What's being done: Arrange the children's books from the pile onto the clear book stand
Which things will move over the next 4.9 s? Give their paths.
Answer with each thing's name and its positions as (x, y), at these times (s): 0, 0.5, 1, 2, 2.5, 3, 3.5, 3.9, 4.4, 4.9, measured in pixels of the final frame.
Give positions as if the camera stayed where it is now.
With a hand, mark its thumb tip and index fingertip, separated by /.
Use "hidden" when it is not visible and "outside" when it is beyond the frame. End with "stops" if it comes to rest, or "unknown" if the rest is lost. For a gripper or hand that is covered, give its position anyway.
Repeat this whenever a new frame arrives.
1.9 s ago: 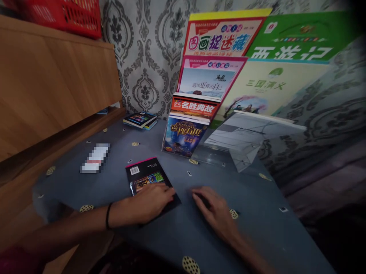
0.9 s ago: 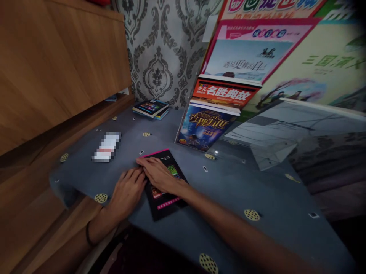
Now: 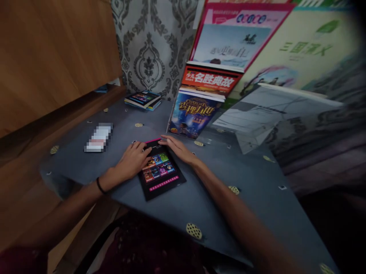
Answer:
magenta book with purple burst cover and black back: (158, 167) (156, 163) (157, 166) (157, 167) (159, 166) (180, 163) (179, 183) (178, 184) (178, 182) (180, 184)
left hand: (150, 157)/(151, 150) (173, 196)/(183, 189) (136, 153)/(144, 149) (134, 168)/(153, 166) (138, 165)/(155, 165) (170, 143)/(165, 153) (160, 179)/(164, 172) (161, 181)/(164, 171) (189, 179)/(192, 169) (174, 170)/(178, 169)
right hand: (166, 139)/(159, 135) (164, 140)/(158, 136) (142, 175)/(133, 158) (183, 190)/(174, 181) (184, 196)/(178, 176) (191, 172)/(183, 166) (163, 178)/(159, 163) (172, 162)/(171, 147) (206, 156)/(189, 148) (187, 163)/(178, 155)

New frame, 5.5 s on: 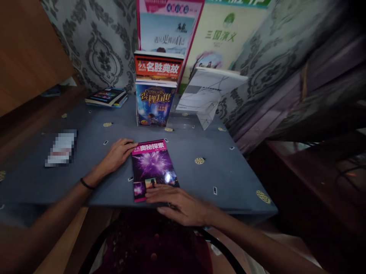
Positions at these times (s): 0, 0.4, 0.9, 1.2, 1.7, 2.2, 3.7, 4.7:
magenta book with purple burst cover and black back: (153, 169) (152, 172) (164, 166) (193, 146) (210, 125) (216, 102) (211, 87) (209, 84)
left hand: (133, 148)/(138, 144) (135, 154)/(135, 144) (154, 151)/(153, 145) (188, 126)/(184, 121) (193, 118)/(194, 117) (192, 98)/(192, 103) (191, 80)/(186, 86) (187, 83)/(188, 81)
right hand: (157, 208)/(143, 202) (162, 175)/(157, 162) (175, 162)/(175, 145) (208, 139)/(202, 142) (225, 133)/(219, 133) (231, 109)/(227, 106) (226, 88)/(223, 85) (221, 86)/(217, 83)

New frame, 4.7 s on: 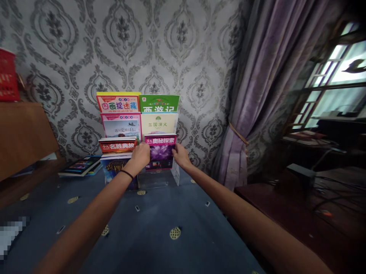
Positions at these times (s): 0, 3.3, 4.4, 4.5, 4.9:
blue book with Earth cover and black back: (80, 166) (80, 166) (81, 167) (80, 176) (74, 258)
left hand: (143, 153)/(145, 150) (82, 185)/(86, 181) (76, 176)/(80, 177) unknown
right hand: (173, 150)/(170, 148) (147, 213)/(148, 214) (139, 216)/(140, 221) (138, 217)/(139, 221) (136, 218)/(138, 220)

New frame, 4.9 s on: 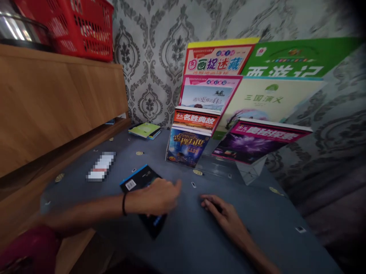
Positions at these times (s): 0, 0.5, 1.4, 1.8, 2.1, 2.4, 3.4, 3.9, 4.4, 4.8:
blue book with Earth cover and black back: (148, 198) (154, 212) (156, 211) (154, 212) (154, 212) (152, 213) (155, 209) (155, 207) (170, 199) (154, 199)
left hand: (173, 197)/(178, 184) (167, 215)/(170, 194) (140, 190)/(147, 179) (161, 207)/(164, 193) (145, 195)/(149, 183) (135, 201)/(141, 186) (141, 234)/(153, 208) (146, 228)/(151, 216) (148, 193)/(143, 202) (147, 168)/(143, 179)
right hand: (203, 198)/(197, 198) (182, 212)/(174, 207) (168, 210)/(167, 190) (169, 211)/(169, 193) (169, 212)/(168, 192) (163, 213)/(160, 195) (166, 263)/(155, 226) (170, 249)/(159, 222) (182, 207)/(177, 204) (185, 191)/(179, 195)

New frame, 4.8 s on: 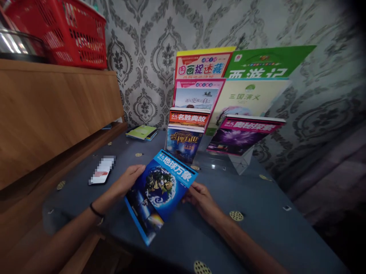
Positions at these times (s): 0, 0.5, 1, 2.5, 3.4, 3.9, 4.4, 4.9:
blue book with Earth cover and black back: (159, 193) (151, 196) (149, 196) (156, 204) stops
left hand: (149, 166)/(146, 177) (146, 177)/(149, 176) (148, 184)/(152, 182) (157, 177)/(168, 173) (138, 182)/(142, 179) (139, 181)/(143, 177) (142, 180)/(143, 179) (159, 173)/(165, 174)
right hand: (186, 183)/(180, 188) (173, 188)/(167, 188) (159, 177)/(155, 172) (169, 192)/(168, 179) (135, 192)/(139, 175) (143, 191)/(148, 174) (161, 188)/(160, 174) (168, 183)/(162, 172)

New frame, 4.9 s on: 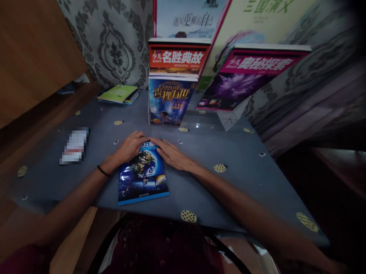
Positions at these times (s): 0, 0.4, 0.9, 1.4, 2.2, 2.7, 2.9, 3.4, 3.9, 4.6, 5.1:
blue book with Earth cover and black back: (142, 172) (143, 172) (142, 172) (136, 159) (136, 153) (134, 155) (134, 154) (136, 155) (131, 154) (132, 142) (152, 150)
left hand: (144, 141)/(152, 141) (144, 142)/(151, 140) (142, 142)/(152, 140) (133, 134)/(140, 132) (129, 131)/(135, 128) (129, 131)/(135, 128) (129, 131)/(135, 129) (124, 143)/(124, 134) (118, 147)/(111, 133) (119, 135)/(122, 130) (120, 158)/(135, 156)
right hand: (155, 150)/(147, 139) (164, 163)/(151, 154) (166, 201)/(157, 179) (162, 173)/(152, 170) (122, 219)/(112, 196) (147, 197)/(141, 176) (157, 186)/(150, 169) (158, 180)/(151, 167) (145, 165)/(142, 152) (152, 152)/(145, 142) (178, 122)/(167, 126)

